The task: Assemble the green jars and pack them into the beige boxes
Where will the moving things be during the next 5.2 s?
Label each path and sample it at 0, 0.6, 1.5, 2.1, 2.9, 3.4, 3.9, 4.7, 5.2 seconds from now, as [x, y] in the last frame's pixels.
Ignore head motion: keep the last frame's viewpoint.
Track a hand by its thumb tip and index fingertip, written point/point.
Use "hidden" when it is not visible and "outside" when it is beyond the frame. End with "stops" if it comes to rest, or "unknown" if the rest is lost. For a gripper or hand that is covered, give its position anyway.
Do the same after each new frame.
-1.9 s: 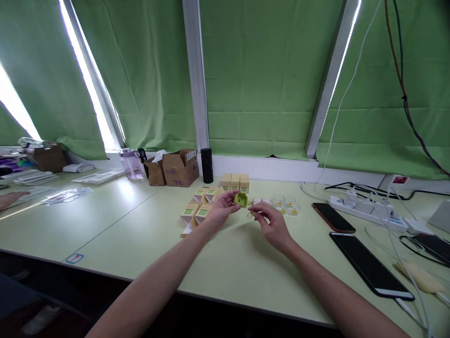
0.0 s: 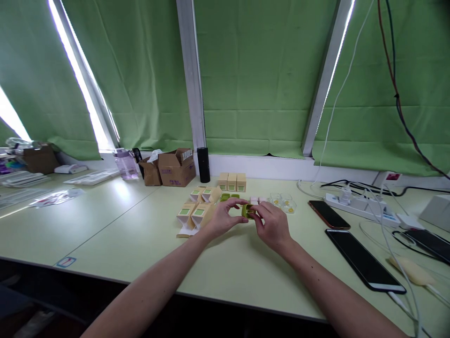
left hand: [248, 221]/[248, 204] [249, 223]/[249, 205] [246, 217]/[245, 201] [241, 207]/[243, 206] [242, 208]/[242, 213] [242, 208]/[242, 213] [242, 208]/[241, 212] [239, 207]/[239, 211] [236, 203]/[235, 209]
right hand: [254, 212]/[251, 212] [255, 212]/[251, 215] [255, 217]/[248, 203] stops

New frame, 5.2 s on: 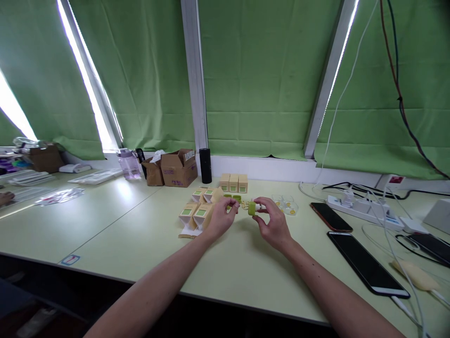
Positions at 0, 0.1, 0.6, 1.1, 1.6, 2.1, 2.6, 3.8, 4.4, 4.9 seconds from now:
green jar lid: [252, 208] [252, 207] [251, 208] [250, 209] [250, 209] [249, 208] [250, 208] [252, 213] [243, 202] [242, 202]
small gold ring handle: [245, 207] [246, 206] hidden hidden hidden hidden hidden [251, 211] [239, 200] [237, 201]
left hand: [238, 204]/[237, 210] [236, 203]/[236, 206] [247, 217]/[250, 201] [246, 214]/[251, 202] [245, 214]/[250, 202] [245, 214]/[250, 202] [247, 213]/[250, 200] [251, 219]/[254, 204] [246, 211]/[244, 197] [245, 211]/[242, 196]
right hand: [257, 216]/[253, 203] [257, 216]/[253, 202] [256, 216]/[251, 206] [255, 217]/[247, 210] [255, 216]/[246, 210] [255, 216]/[247, 211] [256, 215]/[249, 207] [259, 201]/[255, 213] [268, 203]/[266, 205] [271, 210]/[265, 202]

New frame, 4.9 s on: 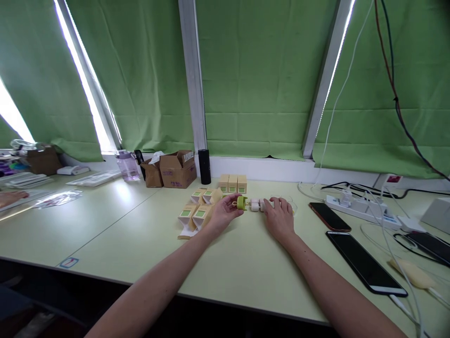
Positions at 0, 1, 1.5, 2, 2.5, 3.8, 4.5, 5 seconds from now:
green jar lid: [241, 203] [238, 200] [237, 192] [240, 199] [242, 204] [247, 211] [247, 205] [247, 203]
white inner cap: [262, 206] [261, 198] [257, 203] [258, 203] [255, 206] [253, 210] [254, 206] [251, 207]
left hand: [244, 212]/[241, 197] [242, 209]/[237, 194] [240, 200]/[237, 186] [243, 208]/[239, 193] [245, 213]/[243, 198] [249, 219]/[248, 204] [250, 214]/[251, 199] [249, 212]/[248, 196]
right hand: [270, 210]/[264, 202] [264, 198]/[261, 201] [260, 207]/[259, 201] [259, 207]/[259, 201] [256, 207]/[256, 203] [250, 209]/[250, 208] [251, 206]/[254, 205] [249, 208]/[255, 207]

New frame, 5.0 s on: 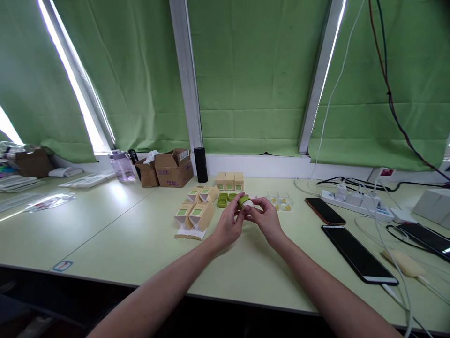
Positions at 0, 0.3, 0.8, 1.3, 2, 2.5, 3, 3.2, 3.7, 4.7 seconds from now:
right hand: [246, 205]/[252, 204] [244, 212]/[245, 200] [246, 212]/[242, 202] [247, 212]/[241, 201] [249, 212]/[242, 201] [248, 212]/[241, 203] [249, 212]/[241, 204] [248, 212]/[242, 201] [249, 213]/[245, 201] [253, 200]/[250, 206]

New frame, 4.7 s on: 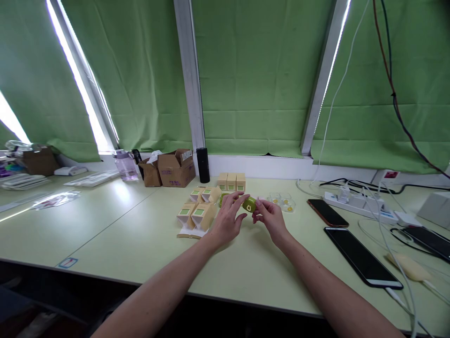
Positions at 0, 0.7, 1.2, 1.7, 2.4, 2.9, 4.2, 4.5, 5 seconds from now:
green jar lid: [249, 204] [245, 204] [240, 199] [240, 196] [232, 194] [233, 195] [241, 202] stops
small gold ring handle: [248, 207] [242, 205] hidden hidden hidden hidden [237, 199] stops
clear jar base with yellow center: [278, 206] [278, 206] [278, 205] [264, 211] [258, 204] [253, 211] stops
left hand: [243, 213]/[250, 196] [245, 211]/[245, 199] [243, 201]/[242, 201] [241, 198]/[240, 200] [233, 194]/[236, 198] [234, 195]/[238, 199] [243, 202]/[244, 205] [244, 204]/[245, 203] [246, 206]/[246, 205]
right hand: [255, 200]/[252, 206] [257, 198]/[252, 210] [282, 209]/[277, 205] [267, 215]/[263, 212] [265, 200]/[255, 197] [255, 212]/[251, 199] [249, 212]/[249, 201] stops

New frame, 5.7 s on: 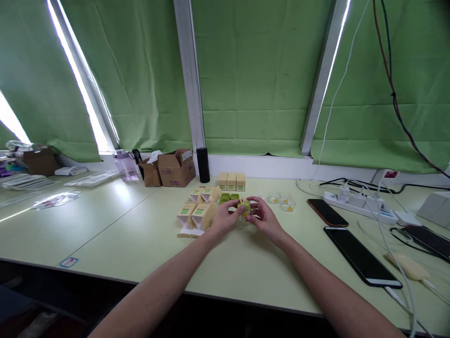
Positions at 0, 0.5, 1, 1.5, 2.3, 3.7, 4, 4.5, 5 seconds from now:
green jar lid: [244, 206] [247, 202] [248, 203] [252, 199] [249, 203] [247, 216] stops
small gold ring handle: [242, 201] hidden hidden hidden hidden [247, 212] stops
clear jar base with yellow center: [247, 213] [248, 209] [248, 209] [253, 203] [252, 208] [247, 223] stops
open beige box with green label: [199, 216] [199, 216] [199, 216] [199, 216] [199, 216] [199, 216] [199, 216] [199, 216] [208, 212]
left hand: [246, 206]/[245, 203] [244, 208]/[242, 199] [247, 210]/[244, 201] [240, 202]/[240, 196] [248, 209]/[243, 198] [246, 224]/[250, 212] [247, 225]/[250, 216] [221, 204]/[217, 199] [213, 219]/[207, 208]
right hand: [245, 216]/[248, 201] [248, 210]/[251, 198] [249, 209]/[251, 201] [260, 201]/[256, 196] [255, 207]/[260, 195] [262, 205]/[264, 198] stops

